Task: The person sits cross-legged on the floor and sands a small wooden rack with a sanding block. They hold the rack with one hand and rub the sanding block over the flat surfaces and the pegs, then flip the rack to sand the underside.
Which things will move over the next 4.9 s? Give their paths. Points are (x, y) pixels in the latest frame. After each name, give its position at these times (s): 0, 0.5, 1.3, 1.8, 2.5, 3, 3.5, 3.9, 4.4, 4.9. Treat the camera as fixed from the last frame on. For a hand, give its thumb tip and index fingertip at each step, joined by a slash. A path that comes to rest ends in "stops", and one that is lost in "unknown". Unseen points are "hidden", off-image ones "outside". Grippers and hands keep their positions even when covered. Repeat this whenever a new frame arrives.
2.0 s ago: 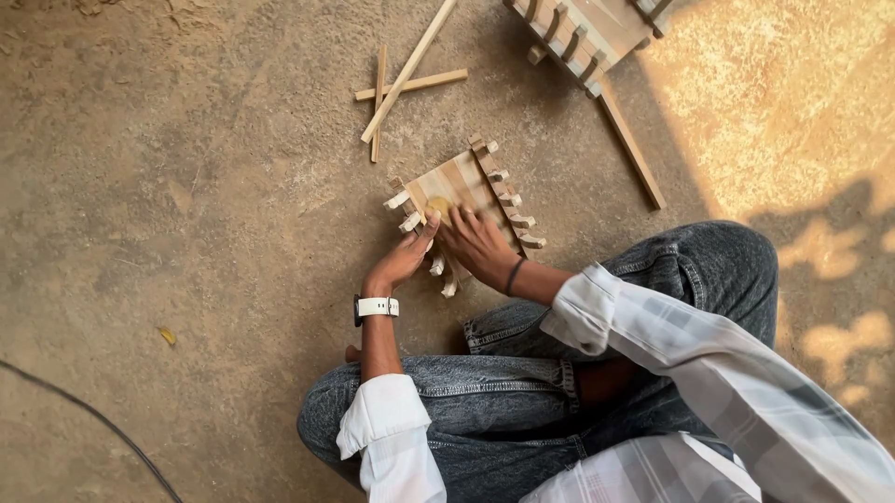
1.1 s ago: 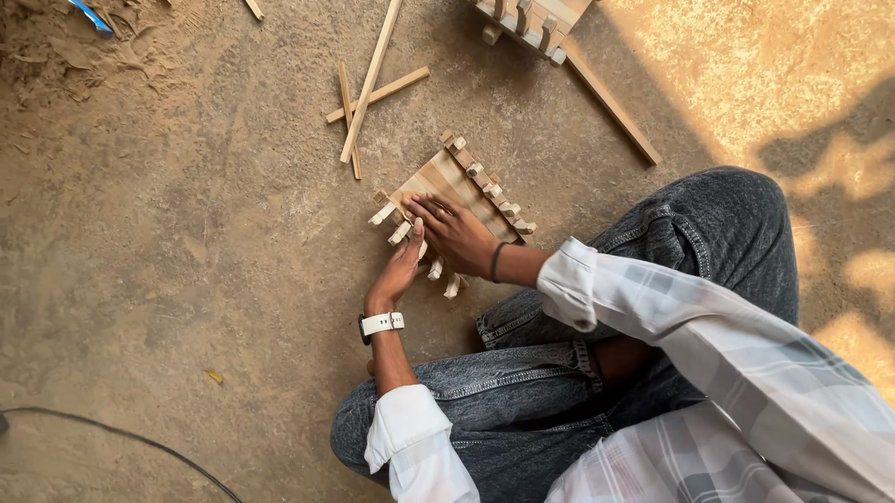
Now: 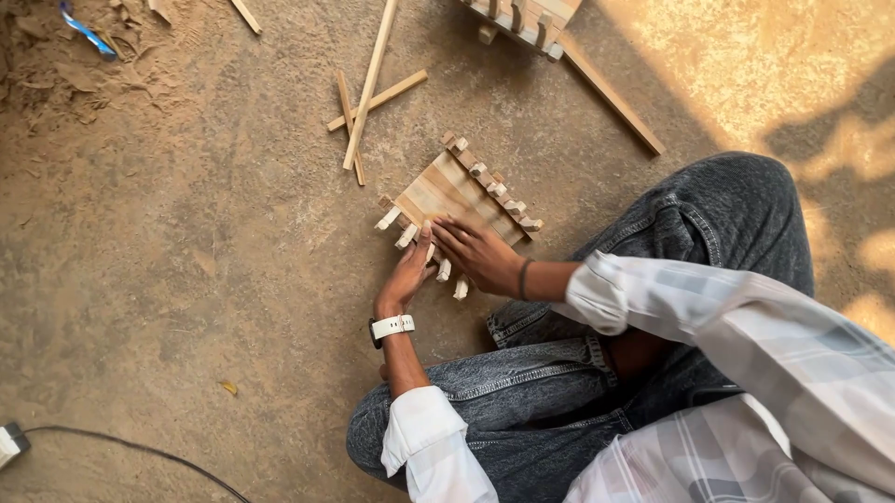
small wooden rack with pegs: (457, 215) (457, 213) (459, 212) (463, 206) (465, 197) (475, 190) (481, 190) (479, 189) (485, 184) (487, 182)
yellow sandpaper piece: (439, 228) (442, 231) (451, 191) (454, 208) (446, 183) (455, 190) (490, 231) (524, 211) (491, 200) (483, 194)
left hand: (423, 231)/(424, 224) (424, 231)/(425, 227) (431, 229)/(434, 226) (433, 225)/(436, 217) (442, 214)/(443, 202) (452, 209)/(449, 205) (458, 207)/(466, 200) (454, 206)/(465, 199) (463, 200)/(470, 196) (461, 201)/(468, 201)
right hand: (457, 276)/(427, 234) (446, 261)/(418, 228) (485, 229)/(450, 200) (468, 252)/(454, 210) (479, 217)/(449, 185) (505, 221)/(461, 206) (522, 233)/(478, 221) (534, 223)/(511, 193) (508, 224)/(480, 185) (509, 245)/(484, 209)

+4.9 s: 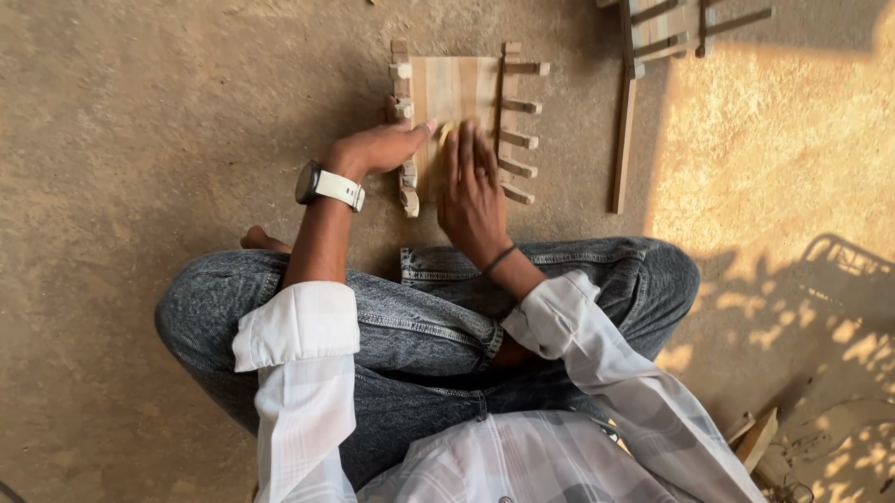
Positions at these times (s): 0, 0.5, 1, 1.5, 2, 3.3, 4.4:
small wooden rack with pegs: (459, 127) (453, 128) (453, 127) (455, 127) (453, 128) (453, 130) (439, 130)
yellow sandpaper piece: (454, 136) (427, 159) (436, 146) (431, 126) (437, 144) stops
left hand: (430, 123)/(421, 128) (425, 131)/(414, 135) (424, 132)/(409, 130) (423, 130)/(412, 136) (422, 132)/(403, 127) (421, 134)/(404, 128) (409, 135)/(388, 129)
right hand: (440, 198)/(446, 149) (441, 192)/(430, 143) (456, 188)/(437, 133) (447, 183)/(420, 140) (441, 182)/(417, 142) (455, 189)/(421, 139) (445, 187)/(436, 138)

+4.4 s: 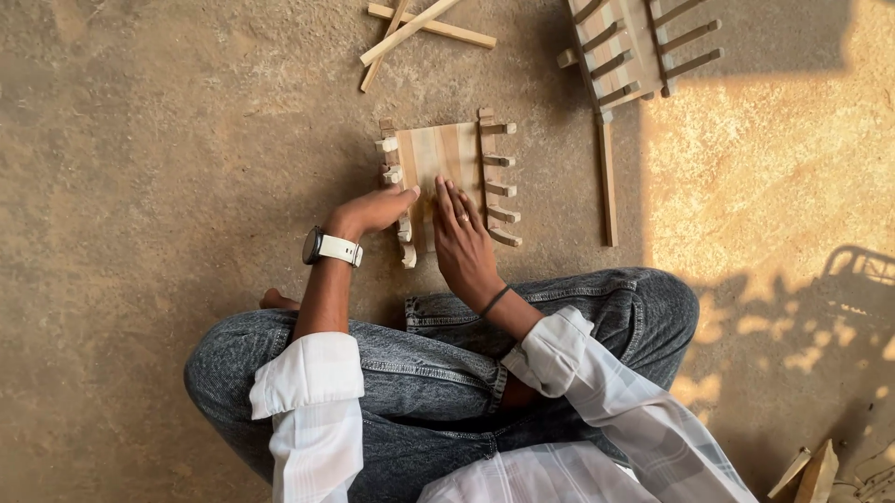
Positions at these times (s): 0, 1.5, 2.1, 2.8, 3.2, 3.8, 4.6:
yellow sandpaper piece: (436, 200) (453, 203) (451, 205) (462, 206) (462, 191) (461, 204) (430, 213)
right hand: (452, 236)/(439, 192) (449, 243)/(449, 195) (436, 246)/(447, 197) (429, 238)/(455, 198) (434, 232)/(460, 193) (435, 233)/(463, 194) (426, 246)/(426, 202)

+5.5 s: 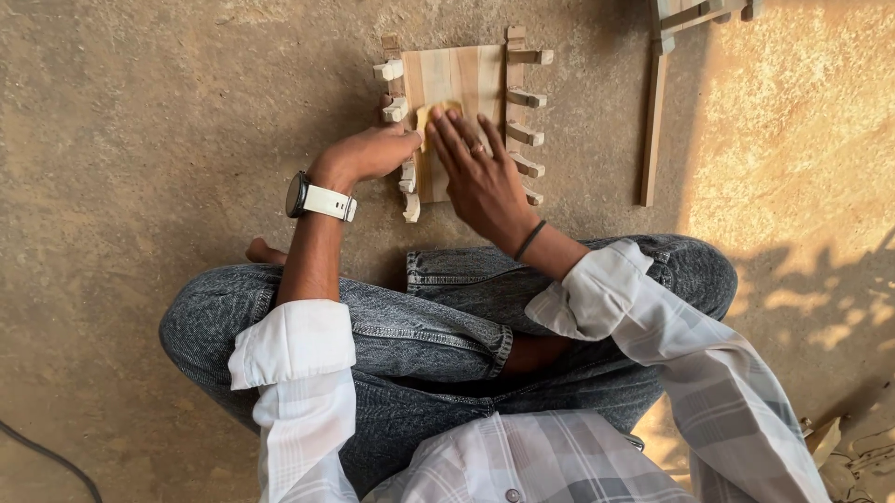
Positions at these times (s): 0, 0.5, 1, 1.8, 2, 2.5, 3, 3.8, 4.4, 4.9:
small wooden rack with pegs: (459, 120) (435, 126) (428, 127) stops
yellow sandpaper piece: (438, 120) (425, 134) (405, 197) (400, 190) (410, 130) (401, 185) (396, 184) (413, 185) (426, 175) (413, 192)
left hand: (419, 134)/(405, 124) (401, 142)/(373, 131) (394, 146)/(378, 131) (385, 155)/(370, 114) (381, 157)/(368, 116) (380, 145)/(355, 114) (384, 144)/(362, 115) (394, 142)/(364, 114) (396, 143)/(345, 111) (397, 143)/(345, 109)
right hand: (450, 197)/(431, 145) (428, 206)/(411, 152) (405, 233)/(401, 179) (394, 235)/(390, 177) (408, 214)/(393, 154) (409, 233)/(389, 174) (404, 229)/(389, 171) (416, 228)/(401, 176) (419, 218)/(413, 168) (406, 232)/(404, 177)

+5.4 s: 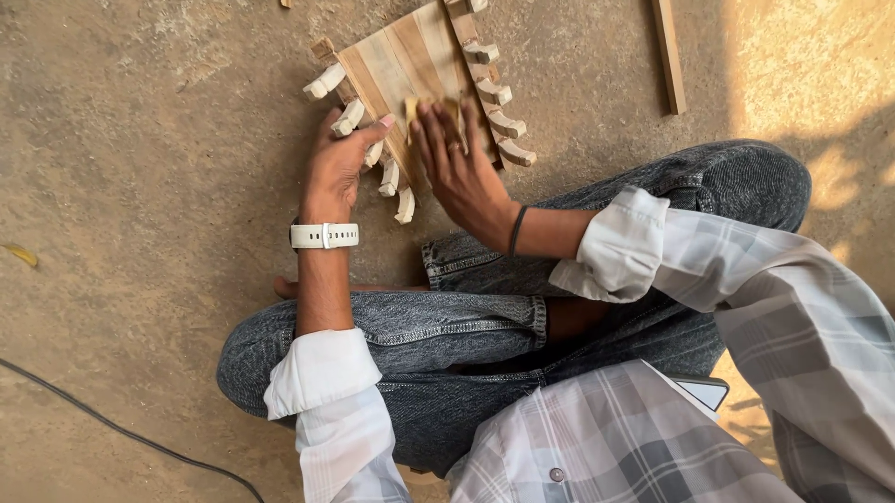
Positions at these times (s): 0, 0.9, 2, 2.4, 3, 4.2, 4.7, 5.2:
small wooden rack with pegs: (417, 98) (423, 95) (426, 96) (427, 96) (428, 93) (426, 94) (428, 93) (436, 81)
yellow sandpaper piece: (431, 116) (436, 146) (439, 164) (444, 172) (460, 167) (445, 94) (436, 126) (437, 87)
left hand: (390, 129)/(336, 111) (396, 123)/(343, 106) (395, 117)/(346, 105) (396, 116)/(347, 103) (397, 120)/(348, 105) (396, 120)/(346, 104) (397, 116)/(347, 102) (404, 101)/(357, 84)
right hand: (443, 195)/(414, 146) (444, 197)/(417, 149) (441, 206)/(421, 156) (439, 211)/(424, 163) (449, 233)/(454, 189) (426, 200)/(424, 132) (438, 193)/(420, 132) (440, 172)/(424, 107)

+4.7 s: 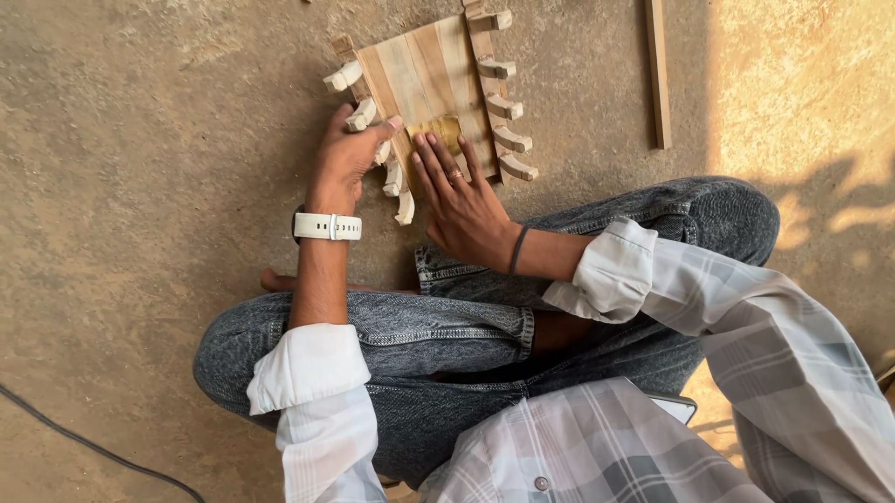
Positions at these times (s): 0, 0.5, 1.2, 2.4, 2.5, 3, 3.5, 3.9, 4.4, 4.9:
small wooden rack with pegs: (428, 106) (436, 96) (453, 83) (466, 77) stops
yellow sandpaper piece: (434, 138) (440, 101) (437, 60) (436, 52) (432, 38) (437, 87) (420, 32) (426, 38) (410, 5) outside
left hand: (397, 124)/(346, 106) (405, 111)/(358, 89) (412, 93)/(403, 75) (420, 92)/(415, 73) (418, 94)/(415, 73) (416, 80)/(414, 72) (411, 85)/(393, 67) (411, 91)/(417, 74) (411, 91)/(422, 75) (408, 95)/(415, 70)
right hand: (429, 204)/(418, 143) (434, 183)/(426, 119) (428, 138)/(425, 82) (450, 144)/(431, 83) (439, 135)/(426, 74) (447, 153)/(431, 90) (437, 110)/(416, 43) (452, 105)/(422, 45) (445, 89)/(412, 27) (442, 86)/(405, 15)

